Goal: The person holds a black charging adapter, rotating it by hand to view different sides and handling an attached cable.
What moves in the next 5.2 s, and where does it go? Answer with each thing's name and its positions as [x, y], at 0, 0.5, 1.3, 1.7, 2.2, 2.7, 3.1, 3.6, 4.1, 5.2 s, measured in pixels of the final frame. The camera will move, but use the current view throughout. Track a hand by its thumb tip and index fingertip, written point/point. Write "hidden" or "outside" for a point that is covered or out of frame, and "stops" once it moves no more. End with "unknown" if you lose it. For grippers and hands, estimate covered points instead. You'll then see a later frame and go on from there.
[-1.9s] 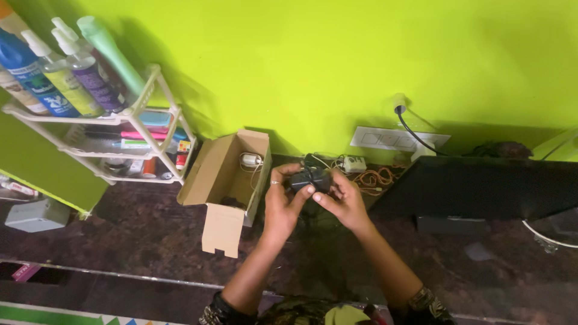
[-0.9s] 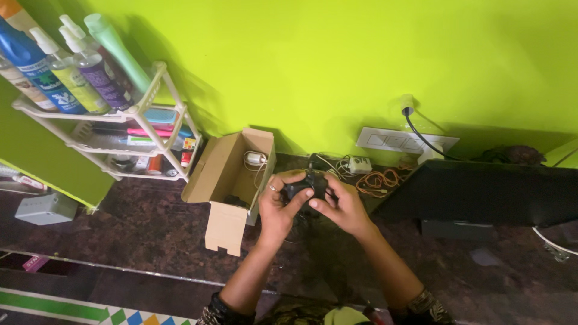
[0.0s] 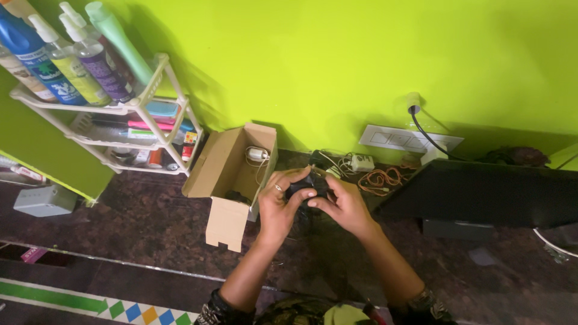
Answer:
black charging adapter with wrapped cable: [307, 185] [308, 187] [291, 188] [300, 186] [300, 178] [302, 174] [309, 189] [312, 205] [315, 194] [294, 185]
left hand: [313, 190]/[307, 170] [315, 199]/[309, 168] [294, 187]/[288, 171] [307, 191]/[299, 173] [309, 186]/[297, 169] [310, 180]/[298, 158] [318, 200]/[313, 177] [319, 217]/[319, 197] [316, 202]/[313, 183] [295, 189]/[287, 173]
right hand: [308, 202]/[314, 171] [308, 204]/[320, 188] [298, 210]/[306, 193] [310, 202]/[312, 200] [314, 192]/[309, 198] [314, 201]/[318, 196] [324, 198]/[329, 189] [325, 190]/[330, 184] [331, 177]/[329, 175] [304, 199]/[302, 195]

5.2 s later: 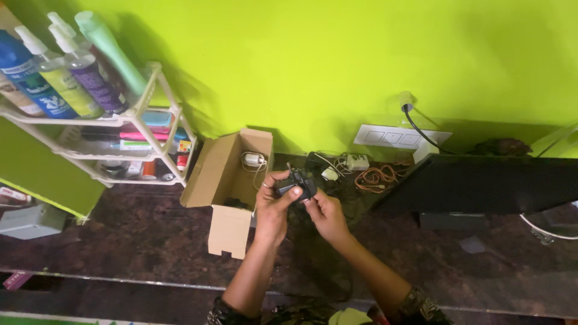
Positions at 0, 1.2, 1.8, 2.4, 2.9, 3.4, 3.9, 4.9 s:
black charging adapter with wrapped cable: [295, 185] [275, 189] [274, 187] [283, 194] [297, 203] [310, 199] [310, 196] [304, 196]
left hand: [299, 189]/[289, 174] [283, 194]/[272, 180] [283, 190]/[271, 175] [293, 201]/[285, 184] [301, 205]/[299, 193] [319, 206]/[313, 193] [314, 193]/[308, 183] [304, 186]/[298, 182]
right hand: [306, 199]/[303, 195] [283, 214]/[286, 211] [283, 211]/[287, 208] [299, 208]/[305, 203] [312, 191]/[315, 188] [322, 191]/[325, 188] [332, 189]/[328, 181] [317, 213]/[314, 209]

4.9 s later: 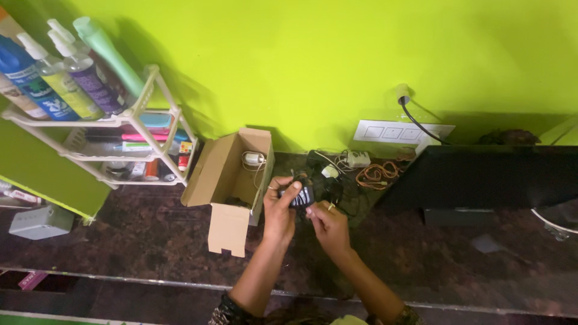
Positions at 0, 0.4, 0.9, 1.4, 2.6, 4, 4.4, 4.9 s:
black charging adapter with wrapped cable: [297, 194] [297, 196] [300, 195] [305, 194] [311, 202] [307, 196] [311, 197] [313, 200]
left hand: [297, 184]/[291, 180] [296, 188]/[289, 184] [305, 187]/[295, 184] [315, 189]/[301, 183] [320, 201]/[313, 192] [311, 190]/[300, 188] [316, 198]/[307, 178] [316, 208]/[320, 187]
right hand: [311, 211]/[308, 207] [310, 215]/[308, 208] [311, 219]/[316, 217] [315, 225]/[325, 221] [328, 185]/[327, 188] [310, 207]/[317, 202] [314, 208]/[320, 198] [315, 213]/[320, 203]

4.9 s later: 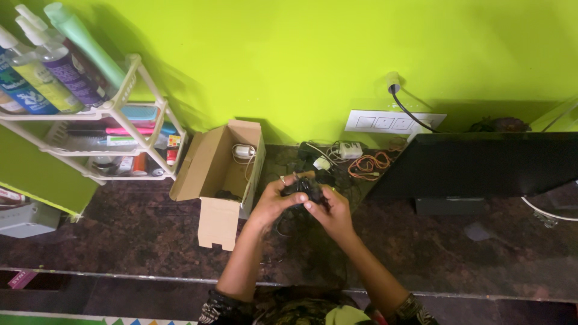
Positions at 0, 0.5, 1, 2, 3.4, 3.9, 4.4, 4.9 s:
black charging adapter with wrapped cable: [303, 190] [303, 190] [299, 187] [282, 181] [290, 214] [293, 205] [295, 197] [296, 191]
left hand: [307, 197]/[310, 177] [308, 197]/[309, 180] [307, 199]/[305, 175] [291, 186]/[279, 166] [295, 214]/[304, 199] [300, 215]/[308, 196] [303, 208]/[306, 177] [303, 198]/[304, 176]
right hand: [306, 203]/[311, 193] [307, 204]/[310, 199] [309, 201]/[309, 192] [295, 207]/[297, 204] [298, 208]/[304, 195] [304, 188]/[309, 183] [311, 180]/[314, 179] [319, 181]/[316, 181]

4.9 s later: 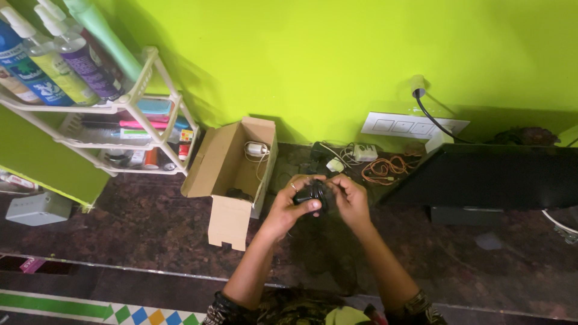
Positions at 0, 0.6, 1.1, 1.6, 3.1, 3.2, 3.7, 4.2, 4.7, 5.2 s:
black charging adapter with wrapped cable: [312, 195] [305, 185] [300, 182] [300, 182] [308, 187] [306, 188] [279, 169] [253, 155] [255, 165] [251, 158]
left hand: [320, 203]/[322, 181] [311, 189]/[309, 169] [310, 184]/[304, 166] [308, 187]/[299, 165] [305, 200]/[300, 165] [303, 203]/[295, 164] [264, 184]/[256, 158] [256, 189]/[253, 190] [258, 183]/[256, 185] [259, 182]/[254, 183]
right hand: [334, 186]/[331, 185] [327, 193]/[326, 195] [320, 201]/[318, 198] [323, 204]/[315, 198] [314, 188]/[309, 187] [310, 187]/[307, 186] [282, 167]/[277, 163] [249, 164]/[260, 156] [246, 170]/[257, 155] [255, 152]/[256, 134]

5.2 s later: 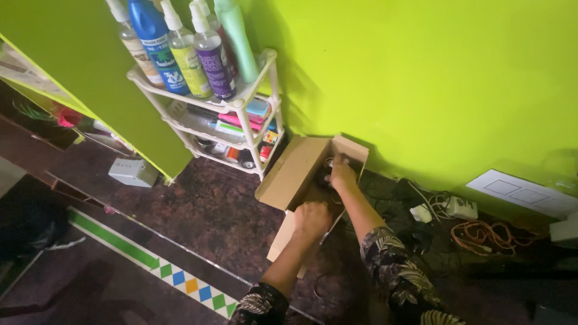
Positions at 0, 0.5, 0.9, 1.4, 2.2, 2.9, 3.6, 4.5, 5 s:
black charging adapter with loose cable: hidden hidden hidden hidden hidden hidden [394, 239] [410, 245] [399, 234]
left hand: [329, 212]/[323, 211] [329, 211]/[323, 212] [326, 212]/[322, 212] [325, 212]/[323, 211] [324, 209]/[320, 206] [326, 211]/[326, 209] [389, 257]/[397, 255] [396, 252]/[410, 230] [398, 225]/[409, 198]
right hand: [330, 175]/[336, 156] [324, 177]/[338, 165] [324, 173]/[332, 167] [385, 186]/[394, 186] [420, 256]/[434, 240] [423, 257]/[434, 246] stops

